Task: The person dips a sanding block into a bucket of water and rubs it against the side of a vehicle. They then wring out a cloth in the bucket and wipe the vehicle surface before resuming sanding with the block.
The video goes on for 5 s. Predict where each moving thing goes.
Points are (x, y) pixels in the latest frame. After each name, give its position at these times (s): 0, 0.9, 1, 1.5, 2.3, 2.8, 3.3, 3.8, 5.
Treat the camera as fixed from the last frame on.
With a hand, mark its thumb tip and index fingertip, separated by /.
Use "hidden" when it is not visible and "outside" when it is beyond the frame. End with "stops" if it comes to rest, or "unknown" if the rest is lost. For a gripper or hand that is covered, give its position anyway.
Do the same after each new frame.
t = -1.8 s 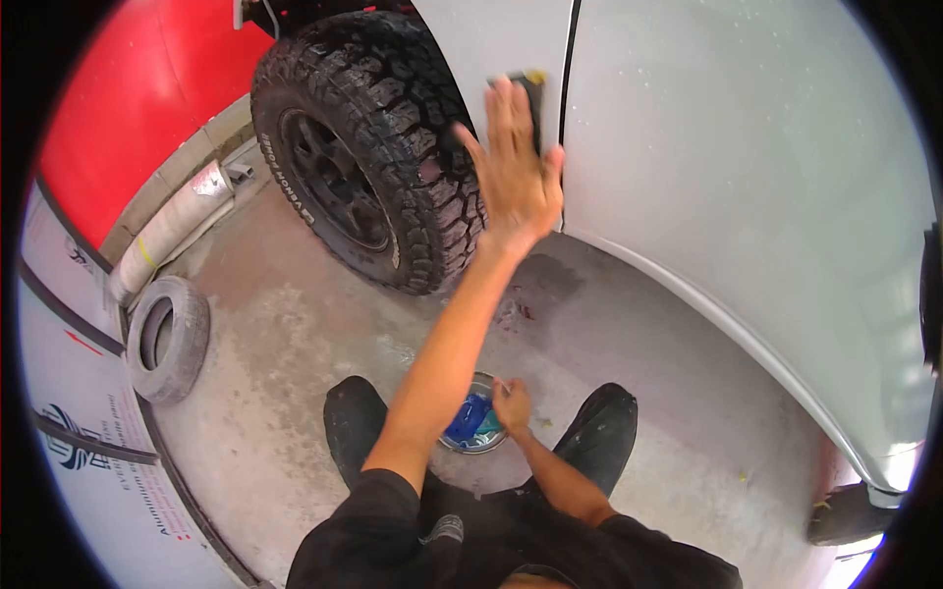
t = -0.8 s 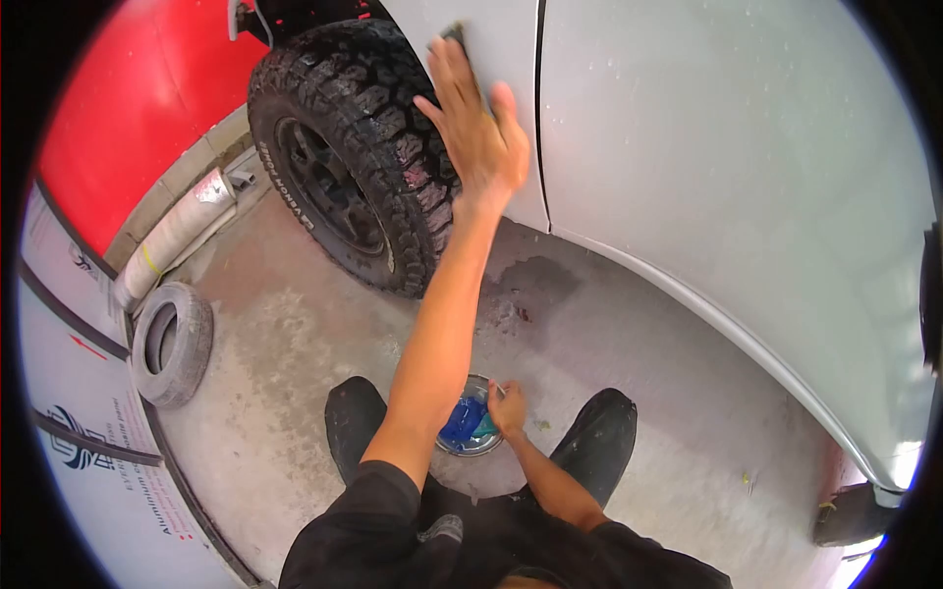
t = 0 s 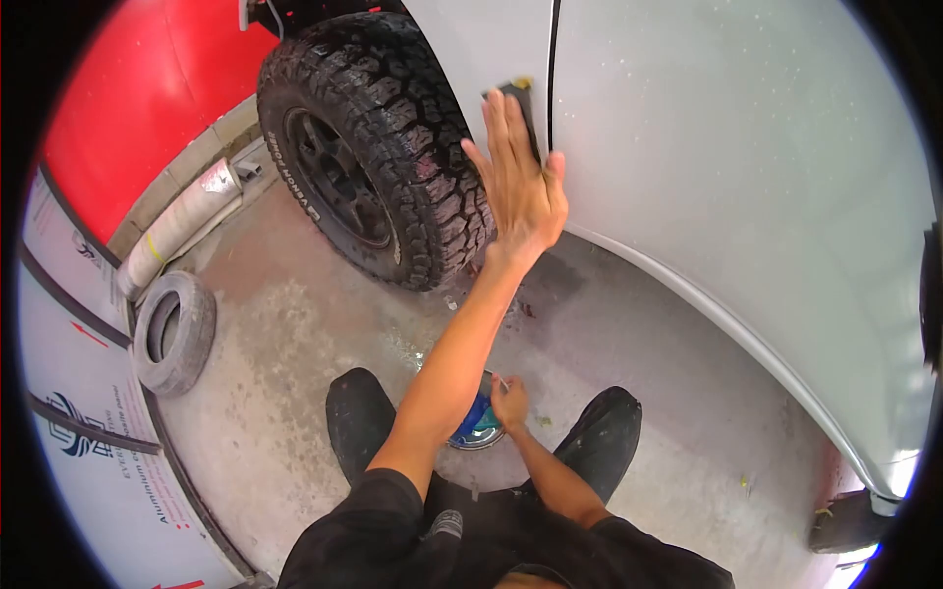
dark gray and yellow sanding block: (517, 113) (506, 91) (516, 108) (502, 78) (467, 54) (521, 117) (482, 69) (487, 62) (514, 139)
left hand: (565, 151)/(508, 95) (555, 134)/(497, 78) (557, 141)/(501, 84) (546, 117)/(492, 62) (513, 77)/(460, 37) (556, 146)/(504, 87) (532, 96)/(467, 58) (547, 92)/(473, 48) (526, 164)/(498, 125)

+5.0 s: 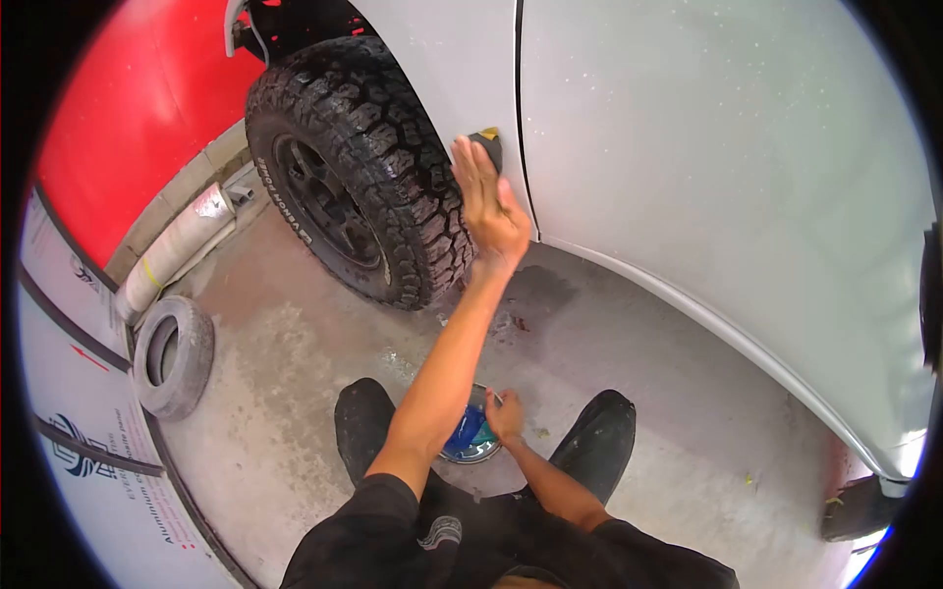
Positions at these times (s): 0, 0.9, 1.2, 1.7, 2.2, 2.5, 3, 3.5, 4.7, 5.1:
dark gray and yellow sanding block: (488, 155) (397, 16) (389, 9) (466, 136) (482, 164) (502, 206) (488, 163) (495, 227) (510, 125) (480, 69)
left hand: (501, 177)/(473, 142) (413, 34)/(388, 8) (411, 29)/(382, 6) (488, 160)/(452, 128) (500, 186)/(472, 153) (514, 212)/(483, 185) (507, 184)/(479, 154) (509, 223)/(490, 211) (512, 148)/(496, 106) (485, 94)/(468, 51)

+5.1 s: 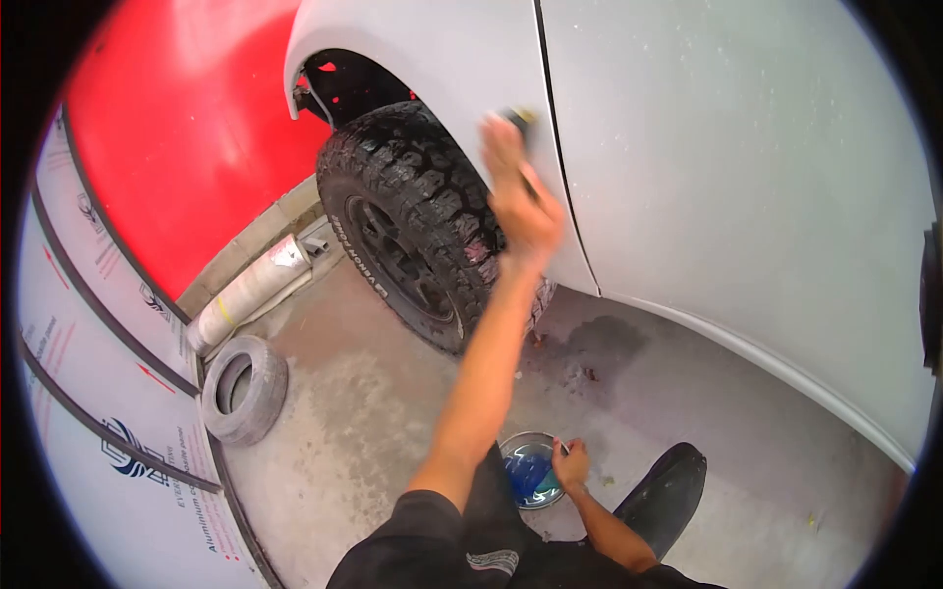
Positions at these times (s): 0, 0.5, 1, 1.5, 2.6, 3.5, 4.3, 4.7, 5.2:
dark gray and yellow sanding block: (519, 137) (490, 35) (557, 137) (542, 37) outside (538, 33) (501, 17) outside outside
left hand: (526, 161)/(505, 120) (503, 61)/(477, 21) (556, 158)/(545, 107) (540, 65)/(527, 14) (521, 6)/outside (531, 51)/(523, 7) (503, 40)/outside outside outside

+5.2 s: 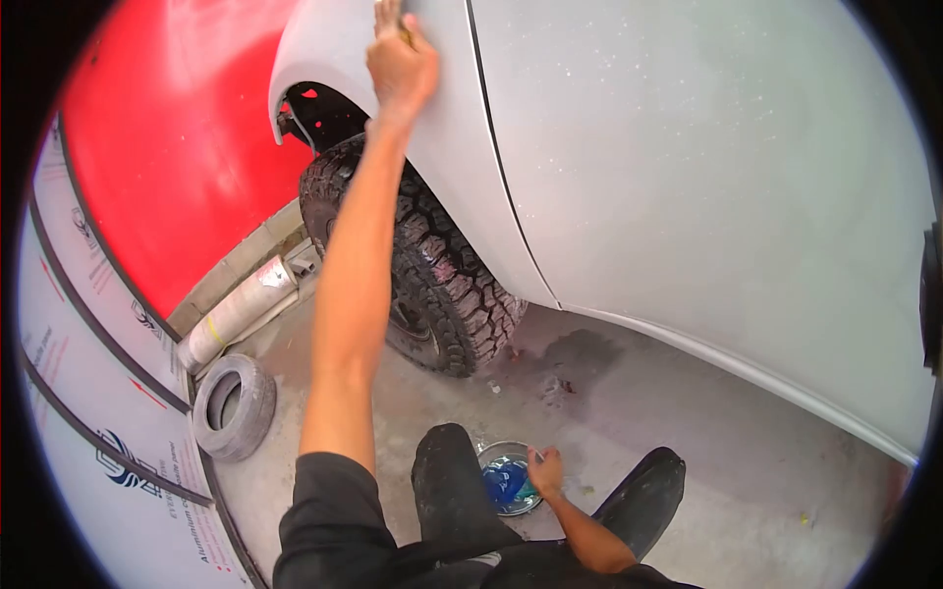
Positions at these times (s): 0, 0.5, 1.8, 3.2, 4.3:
dark gray and yellow sanding block: (402, 19) (402, 67) (490, 157) hidden (463, 374)
left hand: (386, 8)/(383, 13) (408, 79)/(387, 55) (494, 183)/(474, 143) unknown

